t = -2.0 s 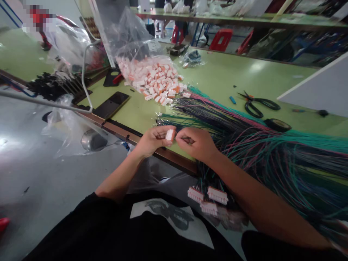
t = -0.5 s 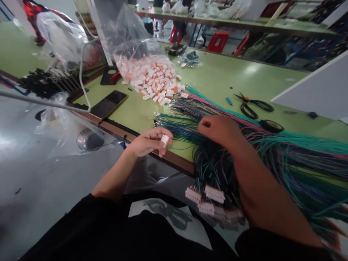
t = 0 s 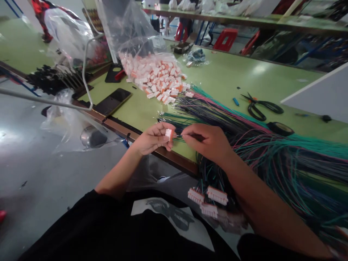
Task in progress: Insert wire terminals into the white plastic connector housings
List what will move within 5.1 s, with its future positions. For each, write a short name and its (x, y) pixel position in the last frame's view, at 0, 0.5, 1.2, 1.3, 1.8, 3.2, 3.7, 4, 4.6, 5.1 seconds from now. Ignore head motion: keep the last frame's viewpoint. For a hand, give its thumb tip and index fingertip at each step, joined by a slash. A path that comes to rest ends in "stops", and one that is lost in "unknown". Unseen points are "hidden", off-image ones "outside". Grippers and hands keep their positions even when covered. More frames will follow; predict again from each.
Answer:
white plastic connector housing: (169, 134) (169, 134) (171, 134) (171, 134) (171, 136) (171, 145) (172, 135) stops
blue wire: (180, 135) (178, 137) (178, 137) (178, 137) (176, 139) (183, 155) hidden hidden hidden hidden
thin dark wire: hidden hidden hidden hidden hidden (215, 125) (208, 118) (179, 134) (180, 137) (178, 139)
left hand: (170, 139)/(173, 129) (171, 138)/(174, 129) (175, 138)/(176, 130) (174, 138)/(177, 130) (176, 141)/(178, 133) (172, 153)/(177, 145) (175, 141)/(178, 131) (174, 139)/(177, 129) (174, 139)/(174, 130) (176, 141)/(173, 131)
right hand: (182, 136)/(177, 139) (183, 135)/(180, 140) (183, 136)/(183, 142) (182, 137)/(181, 143) (179, 139)/(180, 146) (221, 124)/(220, 129) (208, 120)/(204, 126) (184, 135)/(178, 140) (185, 136)/(183, 141) (181, 139)/(182, 144)

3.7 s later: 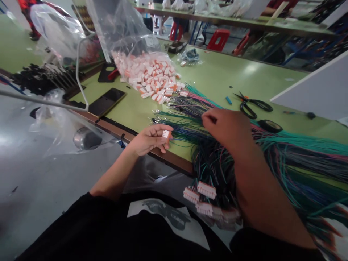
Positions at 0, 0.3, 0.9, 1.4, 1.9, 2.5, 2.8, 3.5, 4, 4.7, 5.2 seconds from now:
thin dark wire: (202, 117) (173, 134) (174, 137) (172, 138) hidden hidden hidden hidden hidden hidden hidden
thin dark wire: hidden hidden hidden hidden hidden hidden (204, 119) (200, 116) (178, 130) (177, 136) (175, 137)
right hand: (201, 119)/(198, 125) (178, 135)/(172, 139) (179, 136)/(177, 141) (175, 138)/(176, 144) (181, 132)/(178, 137) (217, 115)/(212, 117) (206, 121)/(203, 121) (201, 120)/(197, 119) (181, 134)/(175, 133) (182, 137)/(181, 140) (181, 138)/(180, 141)

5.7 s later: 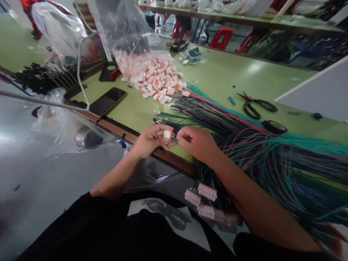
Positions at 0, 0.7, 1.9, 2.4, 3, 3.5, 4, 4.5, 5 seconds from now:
gray wire: hidden hidden hidden hidden (212, 113) (214, 112) (248, 108) (175, 134) (177, 134)
right hand: (180, 138)/(180, 143) (213, 120)/(210, 120) (180, 130)/(173, 129) (211, 111)/(209, 111) (214, 117)/(210, 117) (217, 113)/(215, 111) (248, 107)/(244, 109) (179, 134)/(173, 134) (183, 136)/(182, 139)

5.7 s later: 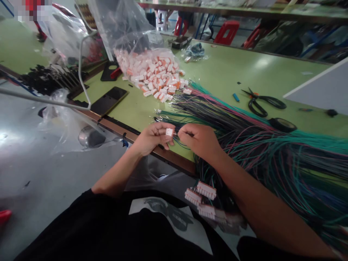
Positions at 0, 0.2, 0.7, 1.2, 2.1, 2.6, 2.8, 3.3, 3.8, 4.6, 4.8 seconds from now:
white plastic connector housing: (170, 132) (170, 133) (170, 133) (169, 133) (170, 134) (172, 136) (171, 137) (171, 139) (171, 139) (170, 134) (170, 133)
teal wire: hidden hidden hidden hidden hidden hidden hidden (255, 119) (283, 114) (186, 130) (185, 132)
right hand: (181, 133)/(181, 139) (177, 133)/(177, 140) (177, 134)/(178, 140) (184, 133)/(184, 136) (183, 135)/(183, 140) (177, 136)/(177, 142) (187, 133)/(186, 136) (257, 123)/(250, 122) (277, 113)/(274, 108) (186, 133)/(184, 130) (188, 134)/(185, 135)

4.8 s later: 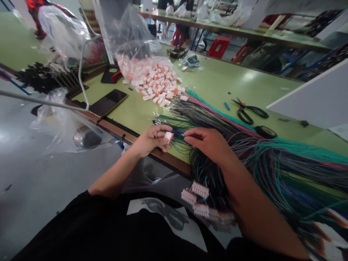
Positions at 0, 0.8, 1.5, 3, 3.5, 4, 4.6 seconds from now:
pink wire: hidden hidden hidden (243, 121) (219, 112) (176, 127) (178, 132)
right hand: (185, 138)/(182, 138) (184, 139)/(182, 143) (182, 141)/(180, 145) (245, 123)/(239, 123) (221, 115)/(217, 115) (178, 128)/(174, 129) (182, 132)/(177, 133)

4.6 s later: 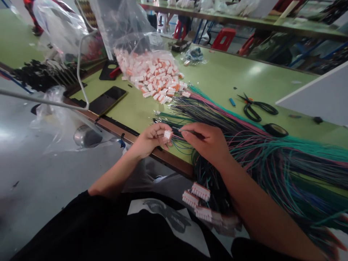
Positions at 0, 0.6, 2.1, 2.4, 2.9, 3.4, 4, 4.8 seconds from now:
white plastic connector housing: (167, 135) (167, 135) (171, 133) (193, 109) (206, 102) (237, 97) (249, 104) (236, 100)
black tape roll: (276, 130) (276, 130) (276, 130) (276, 130) (276, 130) (276, 130) (269, 123) (259, 114)
left hand: (174, 139)/(170, 132) (174, 140)/(170, 133) (174, 137)/(177, 128) (185, 110)/(190, 101) (205, 117)/(197, 129) (223, 113)/(224, 123) (225, 123)/(224, 122) (219, 118)/(218, 118)
right hand: (183, 131)/(178, 132) (186, 134)/(181, 140) (172, 143)/(171, 137) (188, 127)/(190, 140) (194, 124)/(193, 134) (286, 118)/(281, 122) (232, 105)/(238, 114) (263, 123)/(255, 124)

